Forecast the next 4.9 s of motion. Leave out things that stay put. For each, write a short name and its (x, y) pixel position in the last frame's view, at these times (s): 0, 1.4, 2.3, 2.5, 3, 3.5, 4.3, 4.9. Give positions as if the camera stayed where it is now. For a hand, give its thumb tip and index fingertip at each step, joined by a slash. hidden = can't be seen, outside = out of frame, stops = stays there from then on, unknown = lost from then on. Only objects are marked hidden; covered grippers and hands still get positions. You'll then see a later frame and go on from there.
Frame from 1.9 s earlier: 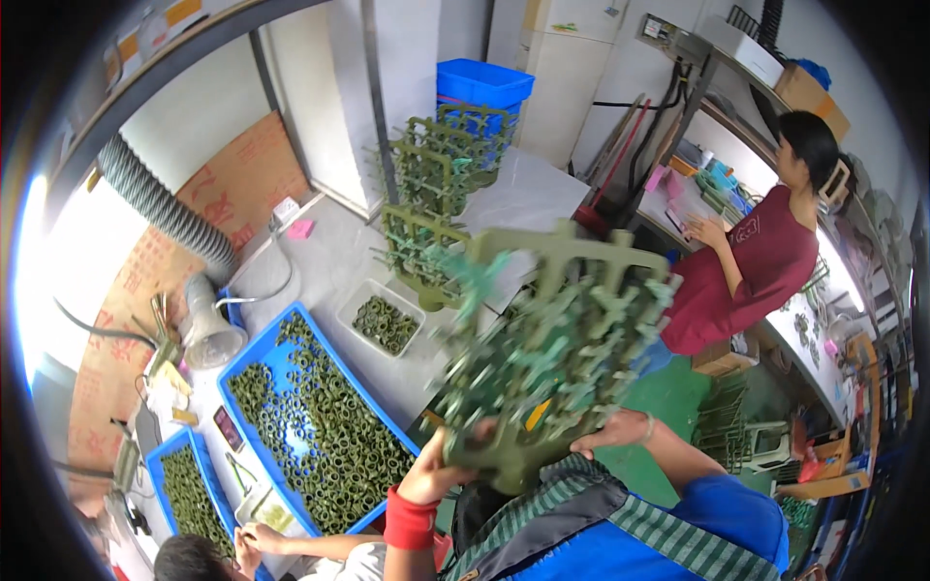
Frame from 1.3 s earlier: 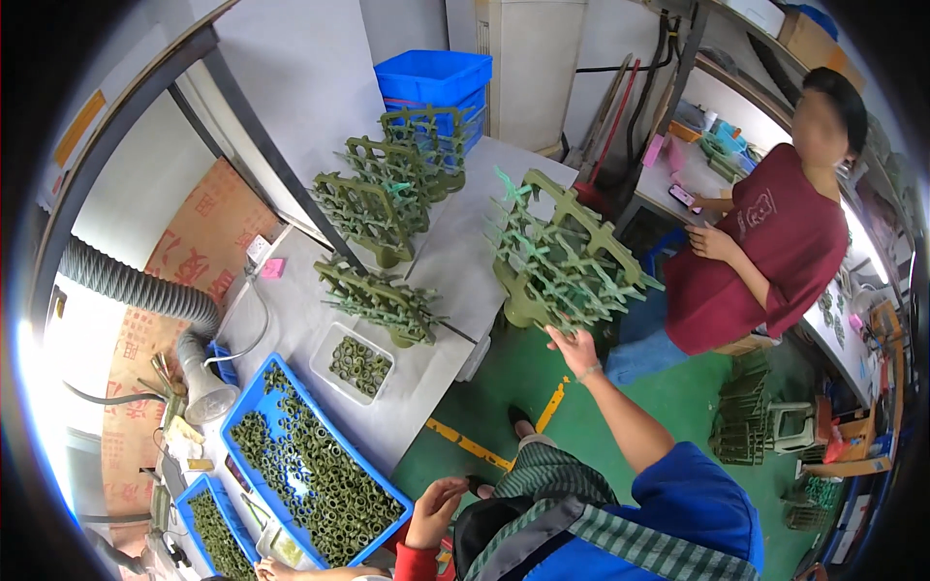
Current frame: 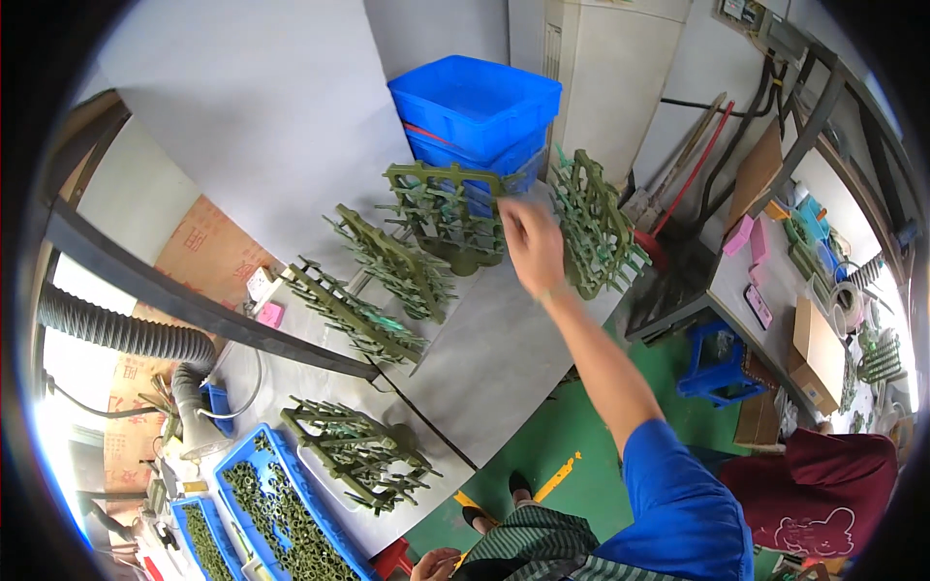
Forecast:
green plating rack with clips: (448, 215) (581, 471) outside outside outside outside outside outside
left hand: (451, 564)/(455, 552) (504, 558)/(505, 532) outside outside outside outside outside outside
right hand: (508, 219)/(507, 207) (656, 469)/(673, 442) outside outside (253, 543)/(259, 533) outside outside outside

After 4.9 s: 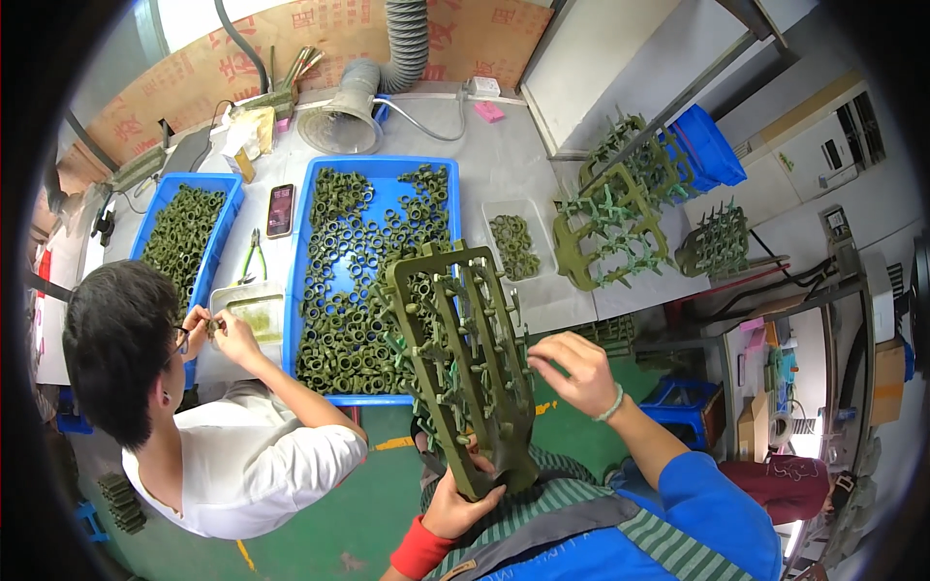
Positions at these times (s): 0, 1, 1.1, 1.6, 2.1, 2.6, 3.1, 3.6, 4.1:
green plating rack with clips: (462, 366) (483, 364) (482, 363) (486, 361) (484, 366) (482, 369) (472, 362) (476, 361) (467, 365)
left hand: (504, 491)/(490, 468) (503, 500)/(493, 480) (503, 498)/(491, 479) (498, 494)/(488, 474) (498, 487)/(482, 439) (498, 483)/(485, 442) (498, 481)/(481, 459) (510, 484)/(490, 435) (528, 483)/(506, 450)
right hand: (537, 363)/(537, 353) (526, 288)/(530, 277) (525, 288)/(528, 277) (527, 288)/(523, 274) (520, 289)/(520, 276) (527, 316)/(526, 304) (541, 423)/(543, 408) (520, 415)/(509, 402) (526, 498)/(531, 435)

